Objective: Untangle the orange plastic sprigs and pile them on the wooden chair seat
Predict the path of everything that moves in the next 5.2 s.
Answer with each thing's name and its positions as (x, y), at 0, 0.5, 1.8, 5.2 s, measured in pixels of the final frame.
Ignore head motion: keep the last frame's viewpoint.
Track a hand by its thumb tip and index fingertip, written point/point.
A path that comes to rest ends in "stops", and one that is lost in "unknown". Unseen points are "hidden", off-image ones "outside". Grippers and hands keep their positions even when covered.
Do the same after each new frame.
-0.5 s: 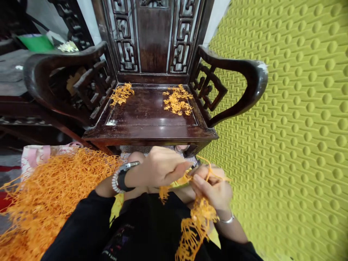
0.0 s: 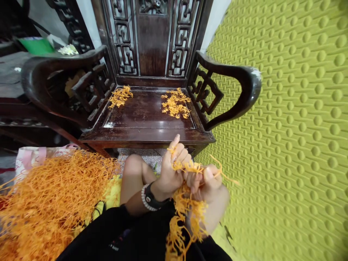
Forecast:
tangled bunch of orange plastic sprigs: (188, 199) (185, 172) (203, 163) (148, 200)
right hand: (203, 166)/(195, 190) (195, 143)/(196, 158) (232, 139)/(218, 149) (155, 177)/(153, 181)

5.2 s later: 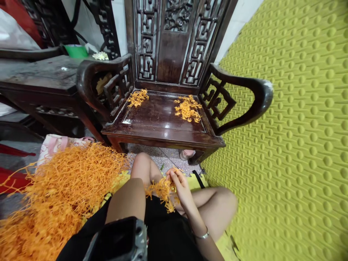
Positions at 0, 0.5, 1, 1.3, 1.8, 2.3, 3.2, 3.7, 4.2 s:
tangled bunch of orange plastic sprigs: (163, 190) (163, 190) (179, 171) (189, 185) (202, 203) (282, 205) (250, 192) (275, 205) (261, 180)
right hand: (170, 169)/(167, 175) (172, 169)/(168, 175) (192, 162)/(185, 167) (181, 167)/(178, 170) (194, 201)/(204, 213) (264, 188)/(266, 202) (225, 206)/(228, 218) unknown

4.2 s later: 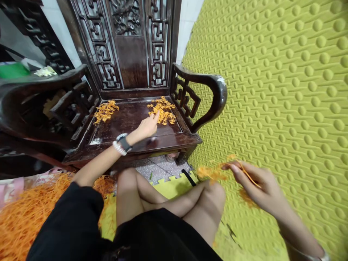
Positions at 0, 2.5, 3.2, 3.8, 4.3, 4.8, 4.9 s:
tangled bunch of orange plastic sprigs: (231, 176) (234, 260) (243, 238) (200, 170) (207, 191) (190, 197) (192, 200)
left hand: (156, 124)/(160, 114) (175, 177)/(176, 176) (169, 106)/(168, 108) (201, 165)/(193, 169) (168, 120)/(164, 110) (187, 206)/(186, 202) (182, 190)/(180, 188)
right hand: (228, 167)/(222, 171) (220, 242)/(223, 243) (251, 227)/(251, 235) (205, 160)/(200, 167) (221, 172)/(207, 168) (192, 218)/(184, 212) (188, 204)/(184, 191)

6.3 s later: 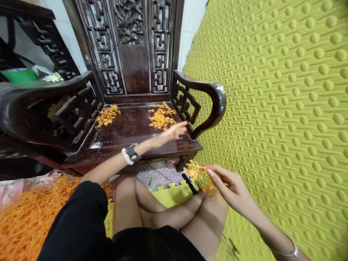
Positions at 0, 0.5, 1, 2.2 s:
tangled bunch of orange plastic sprigs: (202, 178) (229, 173) (206, 163) (200, 192)
left hand: (183, 135)/(190, 126) (159, 227)/(146, 223) (173, 132)/(170, 111) (161, 163)/(154, 177)
right hand: (207, 172)/(200, 172) (233, 206)/(231, 215) (210, 160)/(216, 173) (185, 184)/(191, 192)

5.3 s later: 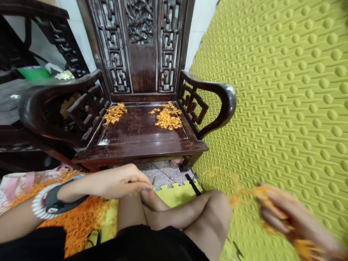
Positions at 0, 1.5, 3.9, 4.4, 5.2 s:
tangled bunch of orange plastic sprigs: (266, 203) (322, 208) (181, 203) (188, 201) (182, 186)
left hand: (152, 179)/(151, 191) (170, 150)/(169, 158) (139, 179)/(136, 189) (156, 183)/(150, 190) (169, 171)/(176, 163)
right hand: (256, 192)/(258, 204) (326, 173)/(307, 192) (169, 206)/(165, 210) (163, 182)/(157, 178) (190, 178)/(183, 153)

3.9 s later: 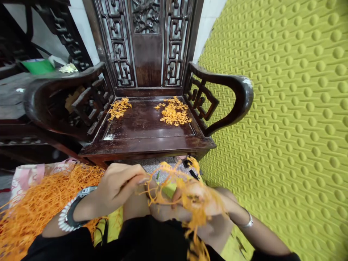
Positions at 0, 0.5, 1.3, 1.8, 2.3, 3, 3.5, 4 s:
tangled bunch of orange plastic sprigs: (190, 203) (199, 202) (191, 185) (191, 196) (203, 200) (203, 190) (202, 199) (237, 188)
left hand: (147, 178)/(144, 188) (164, 182)/(157, 188) (179, 171)/(186, 162) (194, 193)/(180, 178) (190, 182)/(182, 173) (156, 165)/(168, 161) (187, 183)/(173, 193) (155, 123)/(157, 128)
right hand: (177, 205)/(173, 208) (173, 181)/(165, 176) (198, 177)/(192, 151) (191, 202)/(182, 181) (192, 180)/(187, 175) (214, 178)/(213, 175) (208, 187)/(236, 196) (272, 175)/(278, 197)

